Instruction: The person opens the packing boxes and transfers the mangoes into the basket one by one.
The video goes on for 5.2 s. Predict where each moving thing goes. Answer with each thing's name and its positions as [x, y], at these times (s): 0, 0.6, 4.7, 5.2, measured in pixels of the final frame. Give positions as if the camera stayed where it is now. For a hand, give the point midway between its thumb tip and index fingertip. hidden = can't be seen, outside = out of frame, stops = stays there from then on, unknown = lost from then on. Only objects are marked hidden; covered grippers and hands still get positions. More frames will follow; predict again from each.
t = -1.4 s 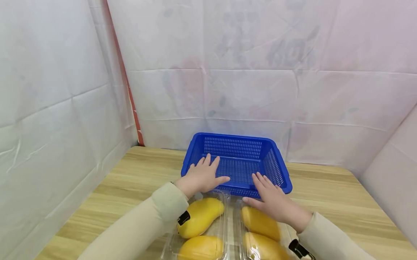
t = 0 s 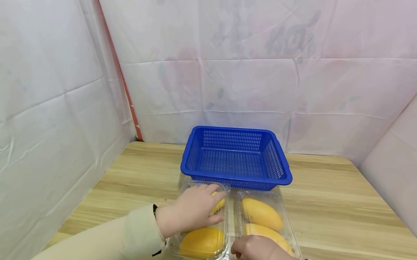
left hand: [232, 209] [231, 244] outside outside
right hand: outside [246, 259] unknown

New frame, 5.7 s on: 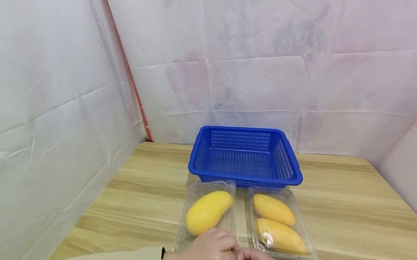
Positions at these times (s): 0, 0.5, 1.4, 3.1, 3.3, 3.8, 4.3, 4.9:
clear plastic clamshell box: [208, 222] [208, 224] [221, 222] stops
left hand: outside outside outside [236, 183] stops
right hand: outside outside outside [248, 248] [249, 195] [236, 179] stops

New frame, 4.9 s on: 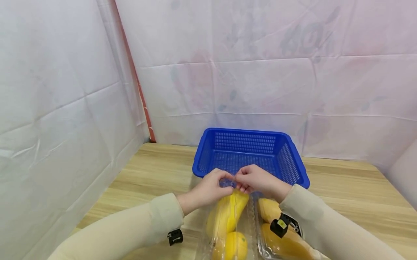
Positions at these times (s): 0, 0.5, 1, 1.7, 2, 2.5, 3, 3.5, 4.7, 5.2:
clear plastic clamshell box: [225, 225] [226, 224] [225, 223] [226, 224] [226, 224] [225, 225] [223, 225] [220, 224] [192, 224] [190, 224]
left hand: [241, 187] [240, 187] [239, 188] [239, 188] [238, 188] [238, 188] [237, 187] [231, 186] [182, 170] [176, 172]
right hand: [241, 183] [241, 183] [241, 184] [242, 184] [242, 185] [243, 185] [242, 185] [244, 187] [251, 198] [251, 199]

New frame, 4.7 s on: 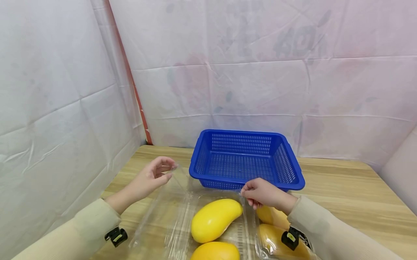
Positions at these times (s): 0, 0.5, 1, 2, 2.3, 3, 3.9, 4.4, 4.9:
curved bright yellow mango: [215, 219] [215, 219] [215, 219] [215, 219] [215, 219] [215, 219] [215, 219] [222, 207] [223, 205]
left hand: [179, 172] [173, 174] [165, 178] [159, 185] [159, 187] [161, 196] [191, 196] [231, 218] [232, 217]
right hand: [248, 199] [248, 200] [249, 202] [252, 200] [269, 188] [301, 173] [299, 174] unknown

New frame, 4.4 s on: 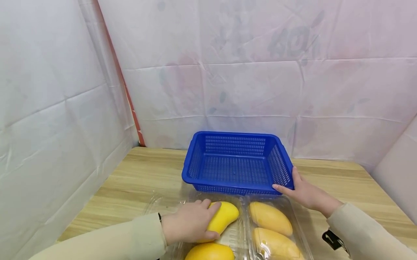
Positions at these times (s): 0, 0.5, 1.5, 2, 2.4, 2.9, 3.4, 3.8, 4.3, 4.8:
curved bright yellow mango: [216, 219] [217, 218] [217, 216] [216, 215] [216, 215] [216, 214] [216, 212] [216, 210] [219, 208] [222, 203]
left hand: [226, 223] [227, 222] [224, 219] [223, 218] [223, 217] [223, 216] [222, 214] [222, 212] [223, 211] [226, 205]

